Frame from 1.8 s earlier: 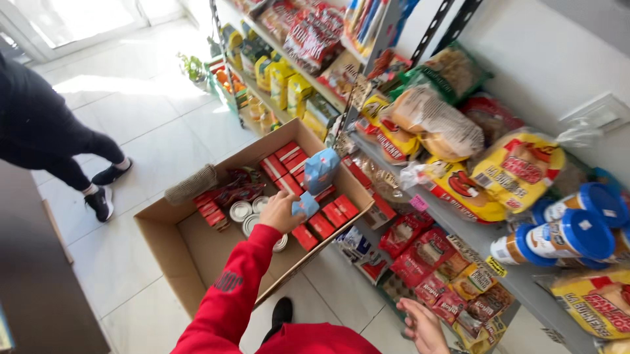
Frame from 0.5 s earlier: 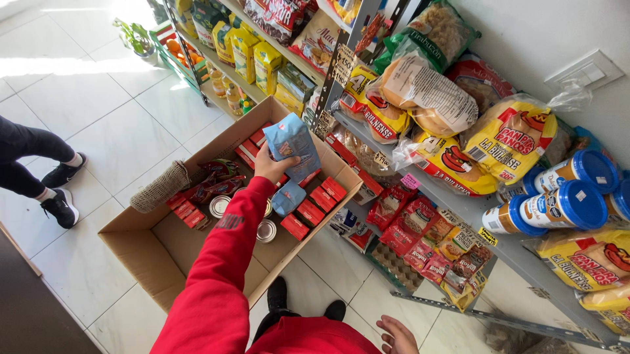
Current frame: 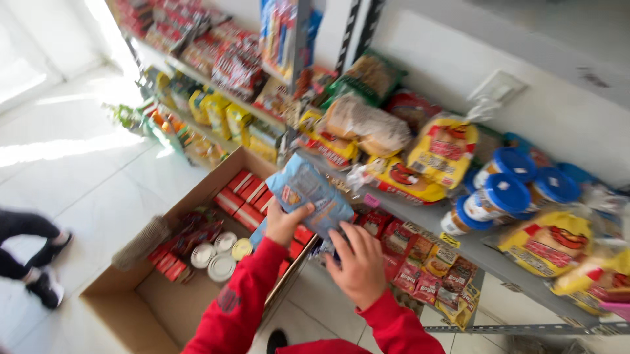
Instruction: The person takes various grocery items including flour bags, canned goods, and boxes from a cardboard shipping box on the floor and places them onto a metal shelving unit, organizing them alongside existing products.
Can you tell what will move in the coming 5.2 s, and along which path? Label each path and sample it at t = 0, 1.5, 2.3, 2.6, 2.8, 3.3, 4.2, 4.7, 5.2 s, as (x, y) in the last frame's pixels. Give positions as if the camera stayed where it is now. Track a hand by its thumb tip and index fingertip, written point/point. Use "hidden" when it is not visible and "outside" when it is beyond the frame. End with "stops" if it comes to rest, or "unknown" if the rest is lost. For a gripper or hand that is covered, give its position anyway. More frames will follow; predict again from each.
light blue Caserita flour bag: (309, 195) outside outside outside outside outside hidden hidden hidden
left hand: (313, 206)/(305, 192) (610, 68)/outside (605, 41)/outside (596, 45)/outside (602, 46)/outside (570, 74)/(560, 3) (256, 252)/(252, 244) (274, 258)/(255, 233) (275, 248)/(264, 224)
right hand: (327, 251)/(332, 232) outside outside (540, 21)/outside (542, 24)/outside (565, 1)/outside (402, 333)/(401, 329) outside outside

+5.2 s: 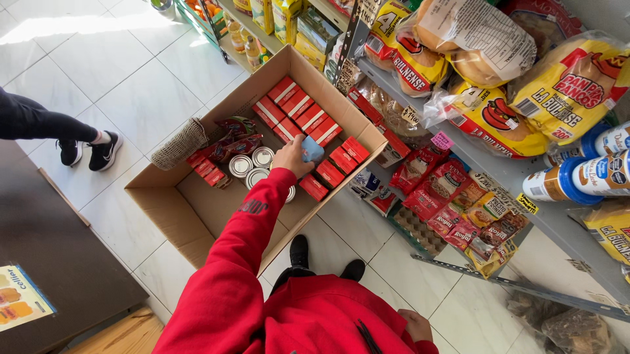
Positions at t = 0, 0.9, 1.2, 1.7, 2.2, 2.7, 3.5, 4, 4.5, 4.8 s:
light blue Caserita flour bag: (310, 151) (306, 160) (309, 163) (310, 153) (320, 123) (329, 116) hidden hidden hidden hidden
left hand: (313, 165)/(303, 138) (291, 167)/(325, 144) (299, 165)/(328, 148) (322, 147)/(327, 118) (336, 94)/(318, 66) (325, 118)/(297, 44) unknown
right hand: (401, 315)/(395, 311) (407, 311)/(404, 310) (402, 314)/(398, 313) (397, 270)/(397, 263) (307, 151)/(345, 114) (324, 139)/(339, 110) outside unknown

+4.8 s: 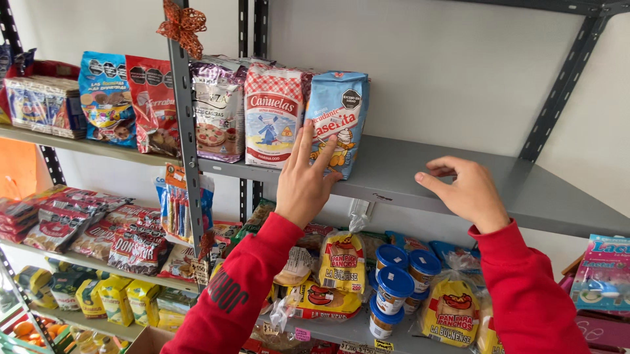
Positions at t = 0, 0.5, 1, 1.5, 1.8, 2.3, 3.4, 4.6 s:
left hand: (340, 172)/(336, 136) (335, 175)/(335, 160) stops
right hand: (417, 178)/(428, 169) (414, 160)/(419, 158) (360, 105)/(366, 114) (356, 115)/(362, 112) (357, 120)/(359, 118) (375, 136)/(376, 119) (365, 138)/(373, 137) (383, 167)/(385, 170)

